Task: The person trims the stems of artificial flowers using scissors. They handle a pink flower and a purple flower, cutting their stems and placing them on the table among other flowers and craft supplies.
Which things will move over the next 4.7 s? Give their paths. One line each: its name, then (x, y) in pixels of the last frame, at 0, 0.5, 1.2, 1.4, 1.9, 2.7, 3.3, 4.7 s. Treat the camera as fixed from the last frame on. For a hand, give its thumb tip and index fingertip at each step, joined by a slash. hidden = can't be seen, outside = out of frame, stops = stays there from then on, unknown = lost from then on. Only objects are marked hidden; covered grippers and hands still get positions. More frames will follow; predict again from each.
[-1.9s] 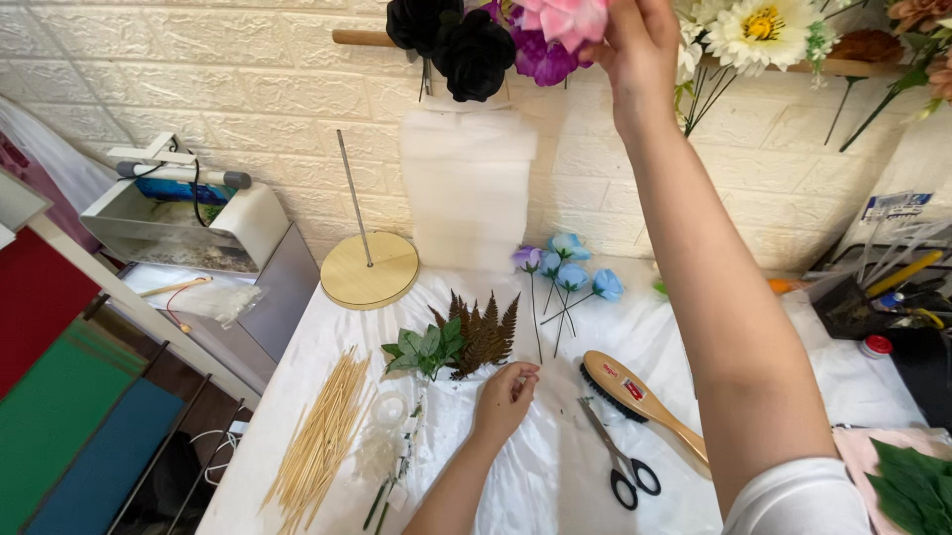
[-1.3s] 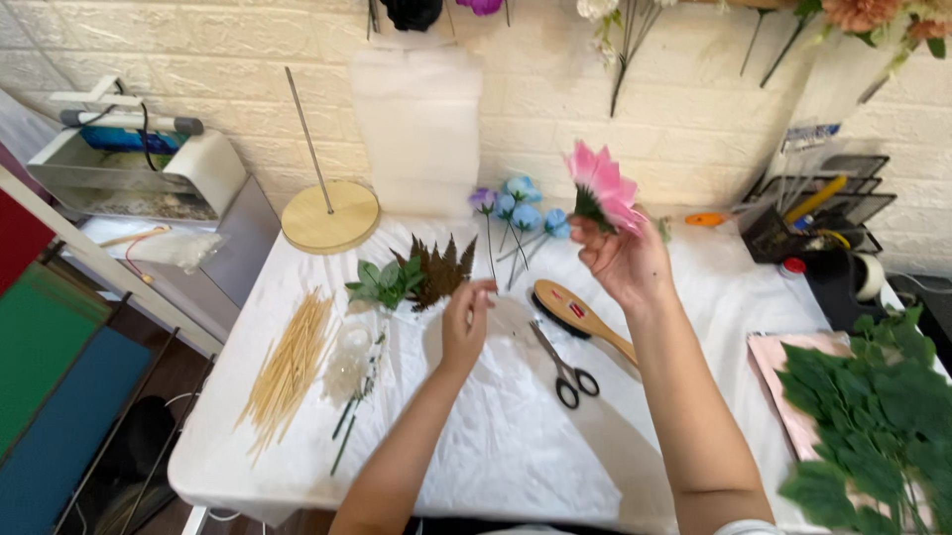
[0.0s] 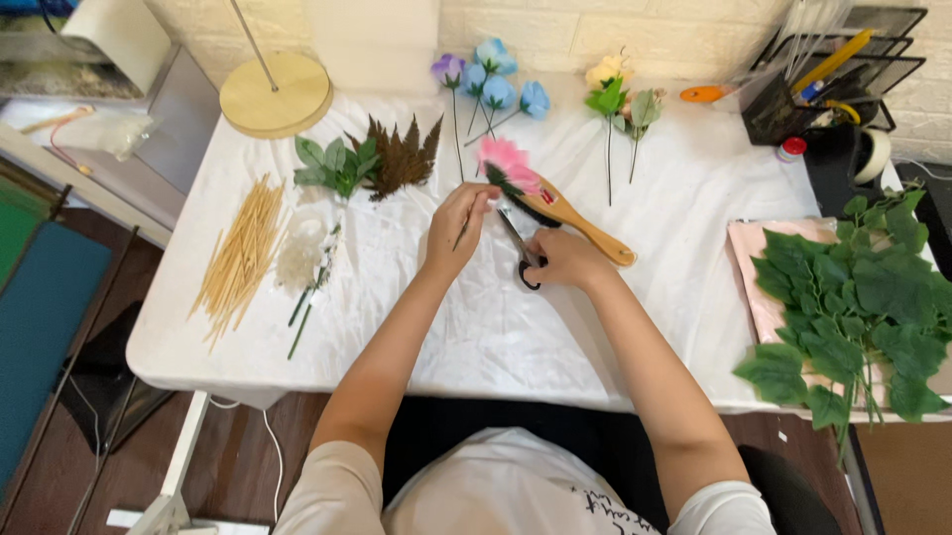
pink artificial flower: (504, 168) (487, 175) stops
black-handled scissors: (522, 250) (554, 192) (517, 223) stops
left hand: (485, 196)/(501, 195) (462, 206)/(467, 168) (464, 204)/(476, 188) stops
right hand: (526, 279)/(532, 249) (539, 221)/(558, 170) (533, 243)/(515, 200) (530, 240)/(520, 200) (526, 244)/(508, 202) (523, 240)/(510, 206) (521, 245)/(514, 205) (509, 260)/(510, 207)

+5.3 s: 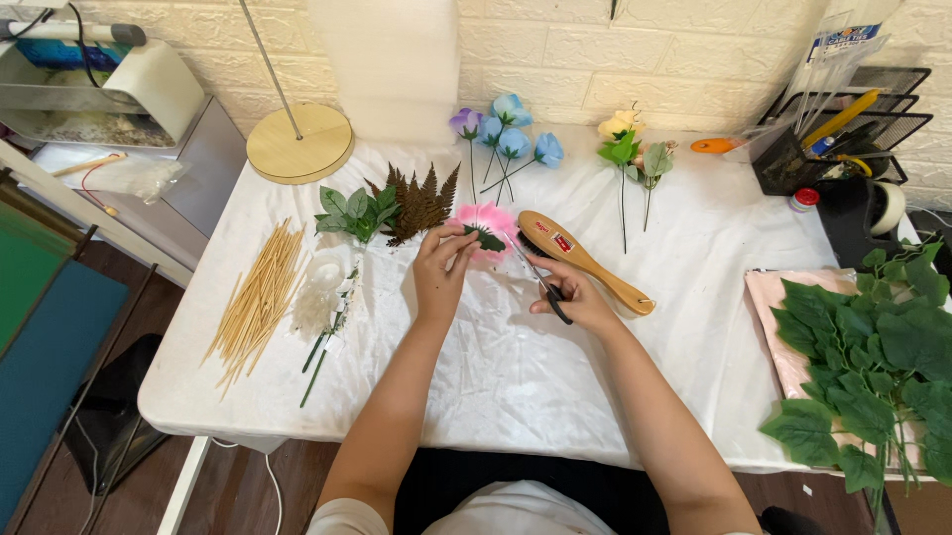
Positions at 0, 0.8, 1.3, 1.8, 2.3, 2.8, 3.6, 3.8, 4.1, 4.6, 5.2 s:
left hand: (477, 241)/(478, 234) (483, 246)/(480, 246) (487, 245)/(481, 245) (487, 246)/(482, 244) (484, 249)/(486, 246) (486, 252)/(489, 250) (487, 250)/(490, 250) (480, 252)/(488, 251) stops

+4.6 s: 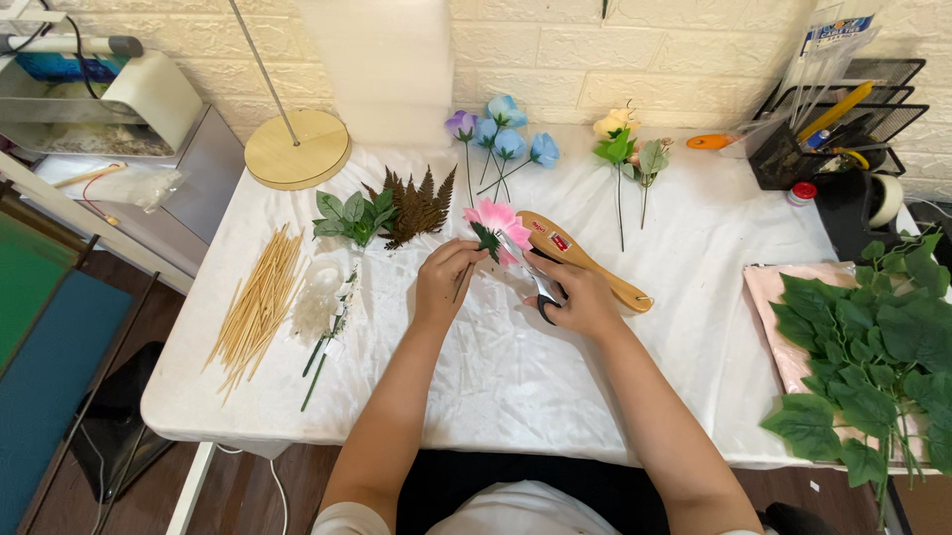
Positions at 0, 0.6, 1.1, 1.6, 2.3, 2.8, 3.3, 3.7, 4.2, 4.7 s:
pink artificial flower: (494, 232) (495, 232) (496, 232) (498, 230) (508, 239) (530, 265) (523, 269) (517, 272) (519, 267) (530, 262)
black-handled scissors: (534, 276) (535, 273) (536, 278) (533, 272) (575, 254) (562, 256) (553, 259) (542, 268) (554, 257) (569, 253)
left hand: (480, 256)/(486, 257) (480, 257)/(484, 258) (480, 256)/(484, 258) (482, 248)/(478, 236) (493, 258)/(486, 263) (541, 296)/(519, 247) (539, 285)/(510, 257) (540, 297)/(504, 271) (513, 272)/(504, 264) (519, 274)/(512, 266)
right hand: (527, 305)/(528, 258) (525, 305)/(525, 256) (525, 305)/(526, 259) (526, 300)/(524, 255) (539, 268)/(558, 244) (539, 273)/(544, 252) (530, 280)/(536, 267) (524, 290)/(536, 277) (523, 278)/(535, 261) (537, 266)/(551, 252)

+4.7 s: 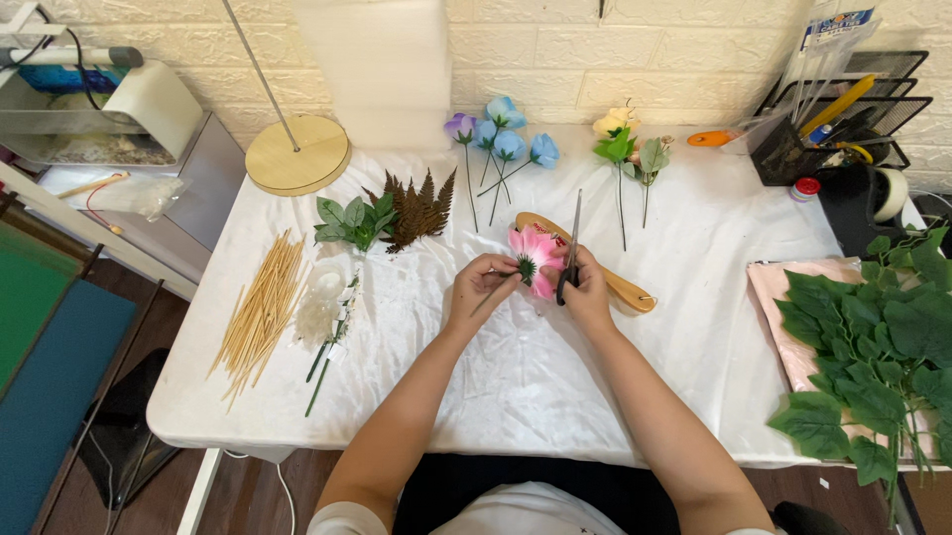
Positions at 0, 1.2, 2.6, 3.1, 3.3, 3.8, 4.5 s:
pink artificial flower: (533, 263) (498, 239) (501, 244) (498, 244) stops
black-handled scissors: (571, 253) (529, 277) (530, 278) stops
left hand: (521, 275)/(514, 268) (483, 263)/(489, 258) stops
right hand: (540, 266)/(554, 252) (527, 303)/(526, 259) (531, 295)/(526, 263) (539, 290)/(530, 263) (536, 291)/(525, 266) (530, 303)/(522, 268) (532, 307)/(522, 267)

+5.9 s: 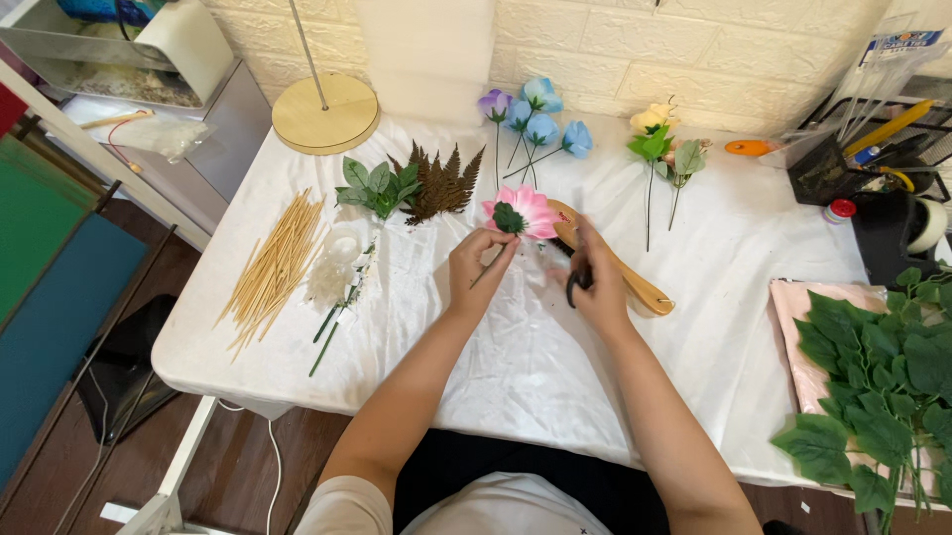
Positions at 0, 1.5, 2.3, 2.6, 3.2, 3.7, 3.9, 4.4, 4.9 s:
black-handled scissors: (579, 259) (551, 274) (552, 274) (556, 275) (555, 276) (554, 276) (554, 273) (555, 273) (547, 273)
left hand: (518, 242)/(515, 240) (515, 245)/(513, 242) (516, 245)/(512, 245) (510, 244)/(513, 241) (507, 244)/(513, 241) (503, 237)/(504, 233) stops
right hand: (544, 269)/(586, 212) (536, 298)/(536, 250) (534, 303)/(537, 249) (536, 306)/(540, 250) (536, 305)/(539, 251) (537, 304)/(541, 253) (538, 300)/(542, 250) (542, 295)/(545, 247) (542, 290)/(538, 250)

